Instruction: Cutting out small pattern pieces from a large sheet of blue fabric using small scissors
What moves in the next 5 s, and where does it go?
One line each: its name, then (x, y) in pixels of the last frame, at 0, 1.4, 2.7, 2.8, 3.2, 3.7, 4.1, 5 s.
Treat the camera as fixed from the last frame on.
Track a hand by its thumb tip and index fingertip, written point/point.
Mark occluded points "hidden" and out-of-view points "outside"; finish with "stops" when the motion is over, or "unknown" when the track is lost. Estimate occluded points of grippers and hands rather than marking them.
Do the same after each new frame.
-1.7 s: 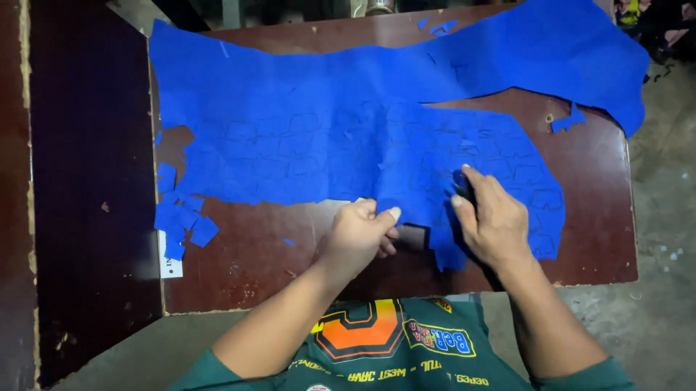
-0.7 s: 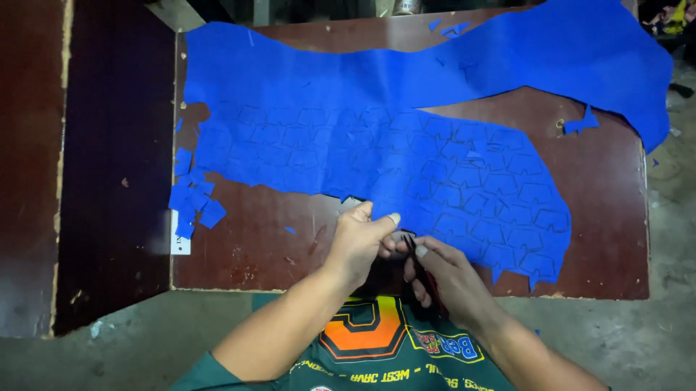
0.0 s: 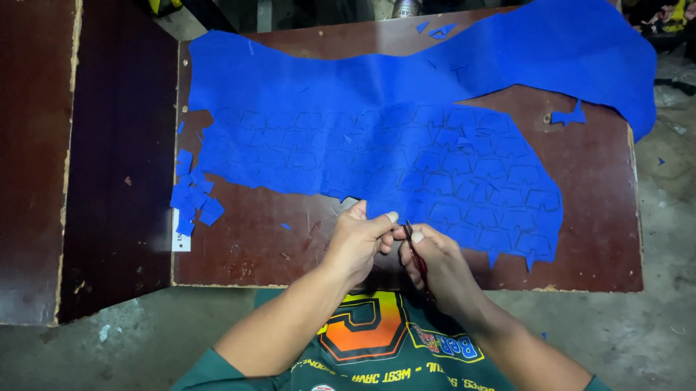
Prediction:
large blue fabric sheet: (386, 125) (359, 131) stops
small dark scissors: (415, 248) (408, 240) (406, 233) (405, 233) (403, 232) (402, 230) (402, 228) (414, 245)
left hand: (397, 214)/(392, 216) (393, 216)/(386, 222) stops
right hand: (413, 235)/(394, 245) (409, 236)/(395, 236) (407, 231)/(396, 239) (405, 230)/(395, 241) (401, 230)/(392, 247) (401, 228)/(394, 247) (400, 226)/(394, 246) (425, 233)/(409, 232)

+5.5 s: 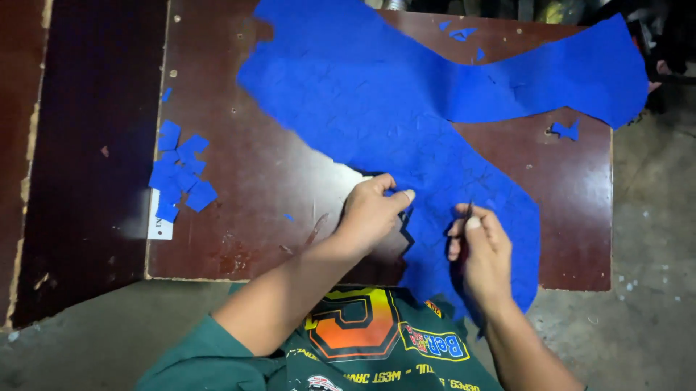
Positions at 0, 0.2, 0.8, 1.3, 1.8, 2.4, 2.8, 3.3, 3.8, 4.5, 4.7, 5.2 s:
large blue fabric sheet: (419, 122) (437, 126) (428, 131) (425, 128) stops
small dark scissors: (468, 223) (450, 232) (409, 223) (410, 218) (410, 217) (408, 210) (408, 200) (406, 198) stops
left hand: (409, 196)/(403, 198) (407, 190)/(402, 190) (393, 202)/(393, 209) (391, 206)/(388, 218) (389, 206)/(386, 218) (390, 202)/(387, 213) (388, 195)/(389, 203) (389, 198)/(389, 208) (387, 195)/(390, 205) (388, 199)/(390, 208) stops
right hand: (472, 218)/(459, 207) (457, 227)/(442, 214) (408, 219)/(396, 231) (412, 216)/(398, 225) (411, 218)/(399, 224) (410, 211)/(398, 219) (410, 201)/(398, 207) (408, 200)/(395, 205) stops

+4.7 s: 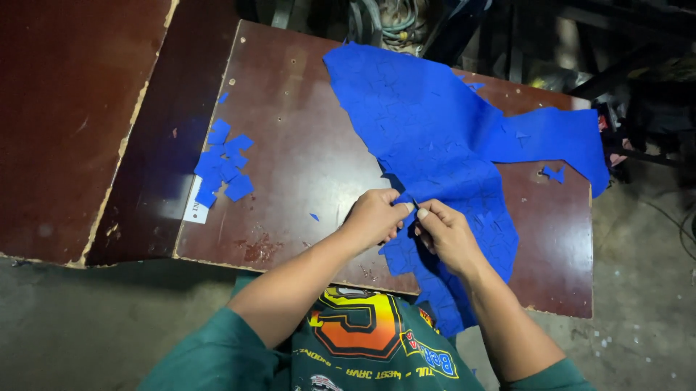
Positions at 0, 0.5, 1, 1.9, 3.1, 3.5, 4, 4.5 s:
large blue fabric sheet: (443, 150) (443, 149) (441, 144) (437, 146) (435, 148) (434, 151) (439, 145) (467, 161)
small dark scissors: (420, 212) (419, 209) (421, 209) (417, 201) (412, 206) (411, 207) (415, 207) (435, 199)
small blue fabric piece: hidden (405, 206) (403, 199) (402, 205) (393, 207) (395, 212) (390, 202) (397, 176)
left hand: (406, 212)/(406, 220) (406, 212)/(407, 222) (403, 208)/(406, 213) (400, 211)/(406, 216) (396, 208)/(394, 220) (394, 213)/(393, 225) (389, 210)/(393, 212) (398, 188)/(402, 189)
right hand: (422, 213)/(410, 216) (420, 210)/(410, 213) (425, 211)/(411, 212) (420, 205)/(413, 215) (416, 207)/(404, 214) (413, 209)/(406, 220) (419, 210)/(406, 212) (439, 194)/(427, 190)

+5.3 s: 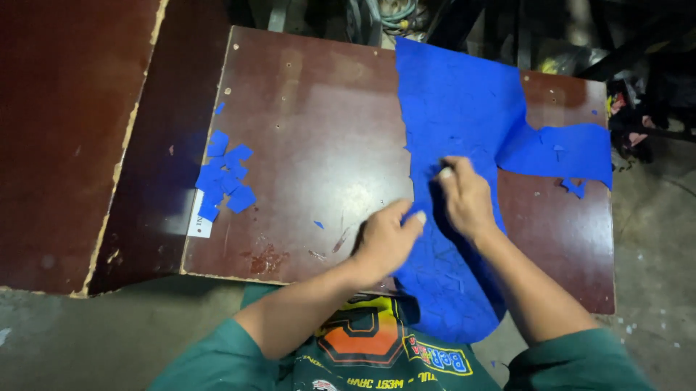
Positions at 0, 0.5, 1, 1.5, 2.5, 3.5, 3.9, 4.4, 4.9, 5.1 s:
large blue fabric sheet: (468, 157) (444, 169) (435, 170) stops
small dark scissors: (440, 174) (462, 180) (453, 189) (436, 197) (432, 199) (431, 197) (432, 196) (433, 196) (434, 196) (447, 198)
small blue fabric piece: (414, 212) (417, 181) (411, 181) (414, 187) (418, 187) (419, 188) (422, 190) (424, 190) (426, 193) (425, 198)
left hand: (420, 214)/(417, 215) (421, 185)/(419, 184) (409, 191)/(411, 186) (407, 189)/(411, 190) (416, 188)/(418, 193) (418, 188)/(420, 193) (419, 189)/(419, 197) (422, 192)/(421, 199) (422, 197)/(421, 203) (419, 202)/(421, 200)
right hand: (448, 173)/(444, 165) (473, 172)/(461, 167) (462, 190)/(448, 179) (442, 198)/(430, 187) (436, 201)/(421, 203) (435, 200)/(423, 203) (435, 199)/(423, 204) (437, 200)/(423, 202) (438, 201)/(425, 200) (453, 191)/(435, 187)

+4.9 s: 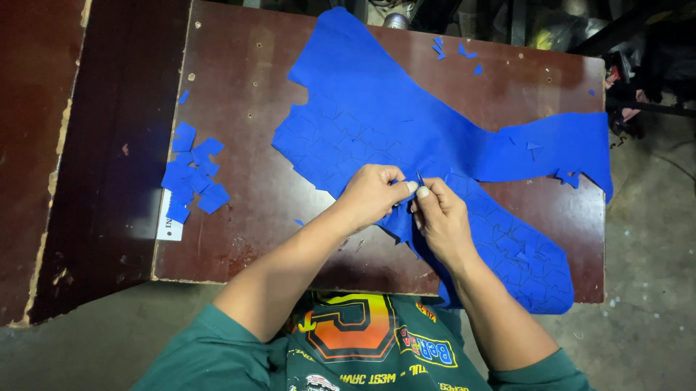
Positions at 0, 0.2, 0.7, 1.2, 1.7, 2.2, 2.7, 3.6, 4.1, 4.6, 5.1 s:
small dark scissors: (421, 186) (434, 188) (449, 189) (430, 195) (427, 185) (423, 180) (425, 178) (443, 188) (417, 196) (413, 189) (412, 188)
small blue fabric piece: (411, 185) (410, 190) (417, 194) (400, 168) (406, 171) (408, 175) (410, 176) (412, 184) (399, 170) stops
left hand: (407, 189)/(407, 195) (404, 194)/(406, 191) (411, 198)/(408, 193) (396, 176)/(398, 176) (397, 171)/(396, 166) (400, 177)/(399, 174) (402, 180)/(401, 179) (406, 189)/(404, 185) (392, 178)/(393, 172) stops
right hand: (425, 191)/(411, 191) (440, 182)/(422, 177) (424, 187)/(432, 184) (436, 189)/(419, 177) (432, 182)/(417, 176) (425, 181)/(408, 180) (426, 181)/(411, 176) (420, 184)/(425, 180) (422, 193)/(406, 186) (415, 192)/(400, 191) (414, 192)/(400, 194)

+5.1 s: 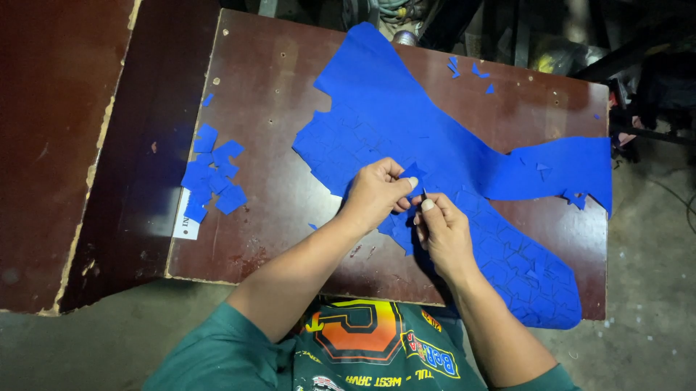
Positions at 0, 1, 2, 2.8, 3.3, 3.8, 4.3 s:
small dark scissors: (425, 199) (426, 199) (435, 204) (432, 213) (423, 205) stops
left hand: (410, 184)/(411, 183) (414, 191)/(413, 192) (411, 192)/(414, 197) (406, 189)/(409, 186) (407, 182)/(408, 185) (411, 187)/(411, 190) (409, 190)/(412, 193)

